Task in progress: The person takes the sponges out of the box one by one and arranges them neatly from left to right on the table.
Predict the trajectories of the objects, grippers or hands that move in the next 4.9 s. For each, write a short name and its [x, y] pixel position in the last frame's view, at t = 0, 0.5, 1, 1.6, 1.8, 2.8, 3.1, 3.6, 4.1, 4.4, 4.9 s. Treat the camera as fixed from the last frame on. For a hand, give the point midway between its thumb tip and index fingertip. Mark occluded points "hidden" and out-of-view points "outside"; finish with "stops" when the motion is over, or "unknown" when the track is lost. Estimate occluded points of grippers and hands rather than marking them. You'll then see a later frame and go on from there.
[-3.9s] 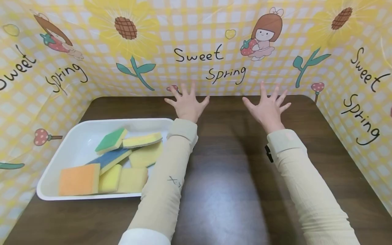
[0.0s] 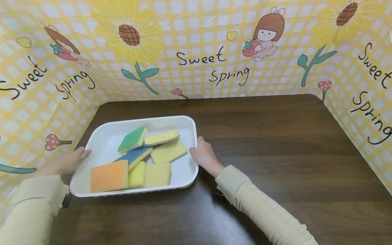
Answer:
white plastic tray: [137, 156] [150, 150] [158, 148] [167, 145] [169, 145] [177, 145] [180, 145] [185, 144] [189, 144] [192, 144] [198, 143]
orange-topped sponge: [109, 176] [123, 171] [132, 167] [140, 165] [143, 165] [151, 164] [155, 164] [160, 163] [164, 162] [167, 162] [173, 161]
gray and yellow sponge: [162, 138] [171, 134] [179, 132] [186, 130] [188, 130] [195, 130] [198, 129] [203, 130] [206, 129] [209, 129] [215, 129]
left hand: [84, 152] [96, 148] [105, 146] [113, 144] [116, 145] [123, 144] [124, 143] [129, 142] [133, 141] [136, 141] [141, 139]
right hand: [188, 146] [199, 141] [206, 140] [213, 139] [215, 139] [223, 140] [225, 140] [230, 139] [234, 140] [237, 140] [241, 140]

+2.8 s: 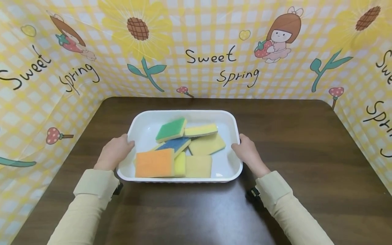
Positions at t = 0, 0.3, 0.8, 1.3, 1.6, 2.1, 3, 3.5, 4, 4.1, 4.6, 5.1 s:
white plastic tray: [182, 145] [184, 145] [190, 145] [195, 144] [198, 145] [204, 144] [213, 144] [218, 144] [223, 145] stops
orange-topped sponge: [154, 163] [158, 164] [163, 163] [167, 162] [171, 163] [176, 162] [186, 161] [192, 161] [197, 161] [198, 161] stops
gray and yellow sponge: [201, 131] [204, 130] [209, 130] [213, 130] [216, 130] [222, 130] [230, 130] [236, 130] [239, 130] stops
left hand: [126, 141] [127, 141] [132, 140] [137, 139] [140, 139] [144, 138] [153, 136] [158, 136] [162, 136] stops
right hand: [229, 142] [231, 142] [236, 142] [240, 143] [243, 144] [248, 143] [257, 143] [262, 144] [267, 145] stops

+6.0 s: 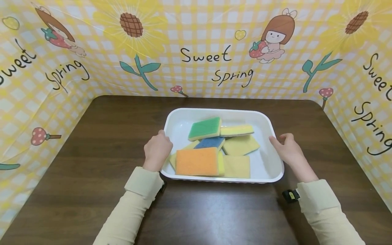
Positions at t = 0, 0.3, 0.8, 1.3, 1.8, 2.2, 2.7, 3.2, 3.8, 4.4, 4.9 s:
orange-topped sponge: [197, 162] [197, 162] [197, 162] [197, 162] [196, 163] [196, 163] [201, 158] [224, 121] [281, 80] [287, 92] [281, 104]
right hand: [268, 137] [261, 125] [210, 148] [203, 155] [204, 157] [206, 160] [214, 157] [238, 128] [286, 96] [288, 103] [281, 113]

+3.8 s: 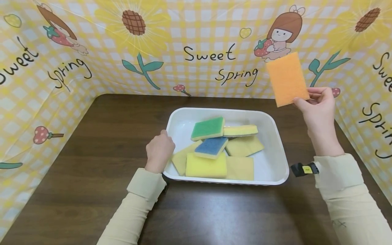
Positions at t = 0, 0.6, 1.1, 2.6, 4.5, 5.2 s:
orange-topped sponge: [288, 80] [293, 92] [286, 105] [283, 118] stops
right hand: [292, 96] [294, 103] [287, 114] [284, 128] unknown

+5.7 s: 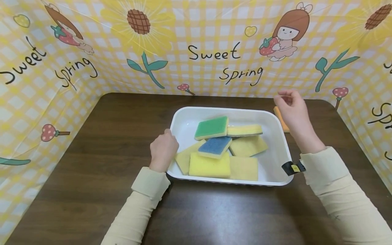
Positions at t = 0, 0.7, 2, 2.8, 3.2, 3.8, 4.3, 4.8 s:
gray and yellow sponge: [244, 130] [244, 130] [242, 130] [243, 128] [244, 126] [248, 124] [257, 112] [280, 95]
right hand: [270, 95] [242, 119] [243, 131] [243, 129] [244, 127] [248, 125] [259, 115] [281, 100]

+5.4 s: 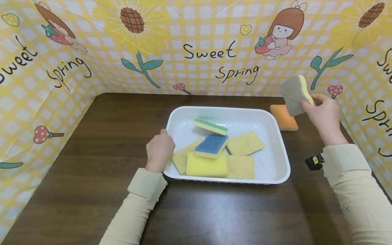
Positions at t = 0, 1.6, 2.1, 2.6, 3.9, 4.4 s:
gray and yellow sponge: [296, 95] [309, 113] [308, 114] [307, 116] [304, 118] [304, 118]
right hand: [297, 98] [311, 117] unknown

